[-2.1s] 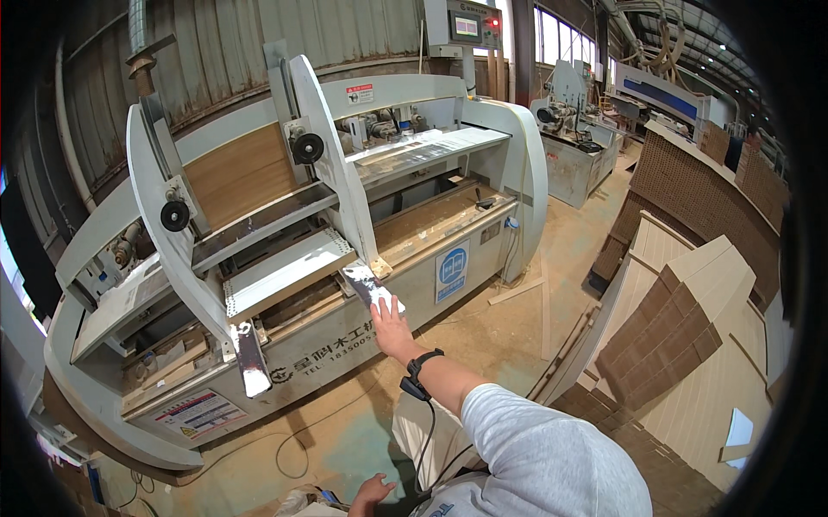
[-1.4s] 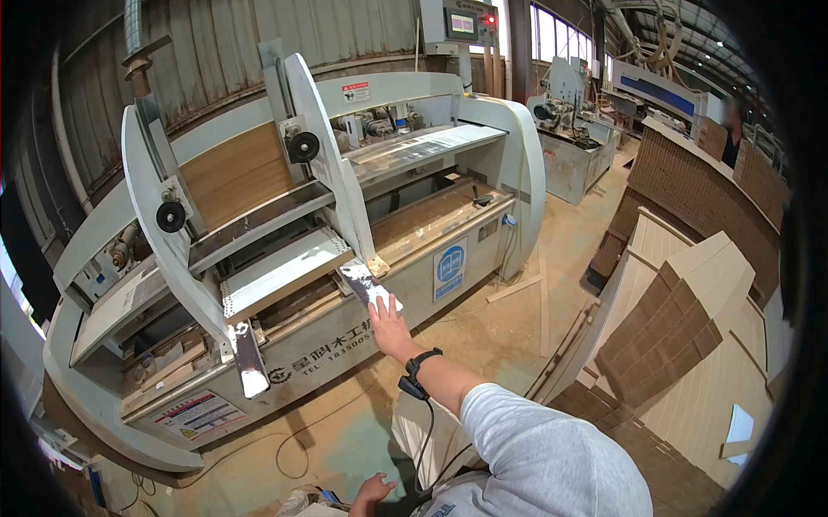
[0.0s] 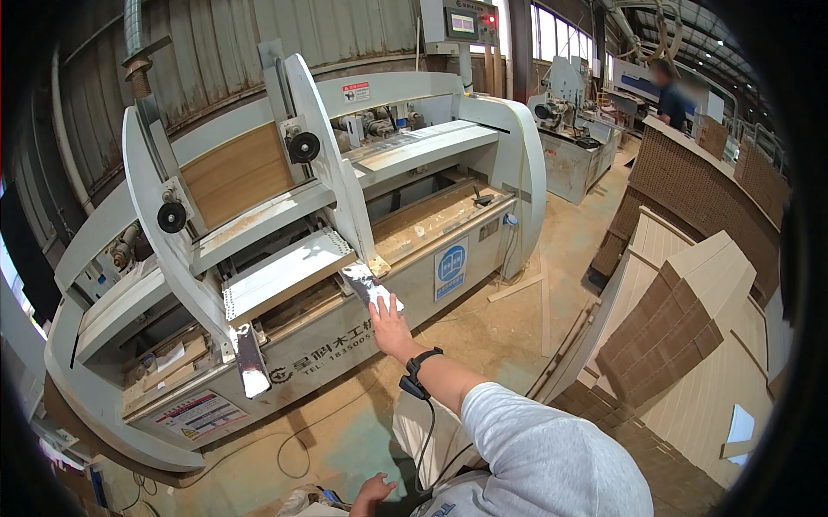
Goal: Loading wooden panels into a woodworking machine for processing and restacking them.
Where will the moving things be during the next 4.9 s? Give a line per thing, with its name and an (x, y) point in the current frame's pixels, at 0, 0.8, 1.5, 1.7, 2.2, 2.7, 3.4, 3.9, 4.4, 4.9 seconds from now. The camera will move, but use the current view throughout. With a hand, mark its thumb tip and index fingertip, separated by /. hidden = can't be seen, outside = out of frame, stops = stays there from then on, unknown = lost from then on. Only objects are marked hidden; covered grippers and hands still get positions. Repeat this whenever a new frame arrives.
right hand: (381, 327)/(374, 304) (380, 331)/(376, 303) (380, 328)/(374, 305) (380, 329)/(375, 305) (379, 333)/(374, 305) (378, 332)/(374, 303) (396, 324)/(390, 291) (391, 314)/(382, 282) (398, 314)/(390, 281) (377, 320)/(377, 296)

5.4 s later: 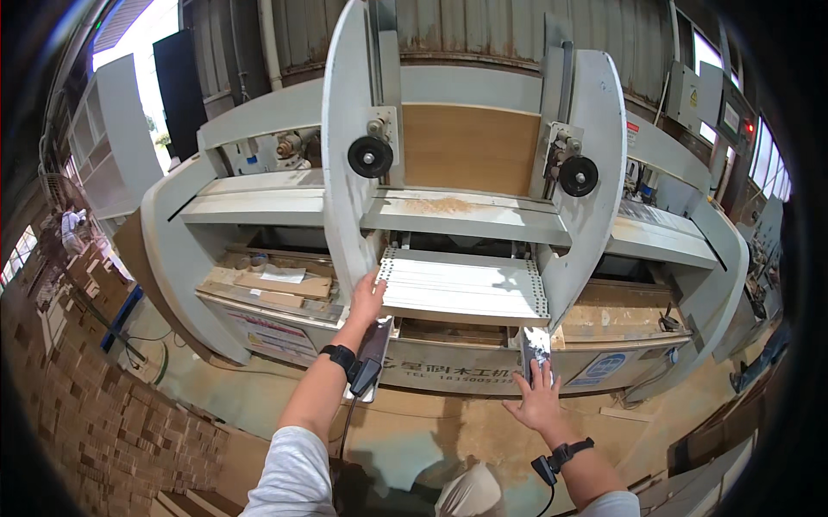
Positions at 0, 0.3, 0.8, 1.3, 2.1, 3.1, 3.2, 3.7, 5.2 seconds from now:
stack of narrow white and wood-grain panels: (463, 299) (451, 300) (459, 299) (463, 305) (480, 366) (528, 365) (528, 366) (521, 364) (214, 485)
left hand: (385, 283)/(377, 274) (371, 280)/(368, 277) (379, 278)/(375, 270) (449, 331)/(452, 282) (484, 385)/(517, 375) (435, 333)/(426, 325) (439, 333)/(437, 327) (436, 329)/(436, 325) outside
right hand: (506, 405)/(519, 375) (500, 403)/(511, 375) (502, 401)/(511, 376) (505, 403)/(515, 374) (519, 376)/(522, 369) (535, 392)/(536, 346) (533, 392)/(534, 347) (533, 393)/(531, 346) (200, 491)/(205, 489)

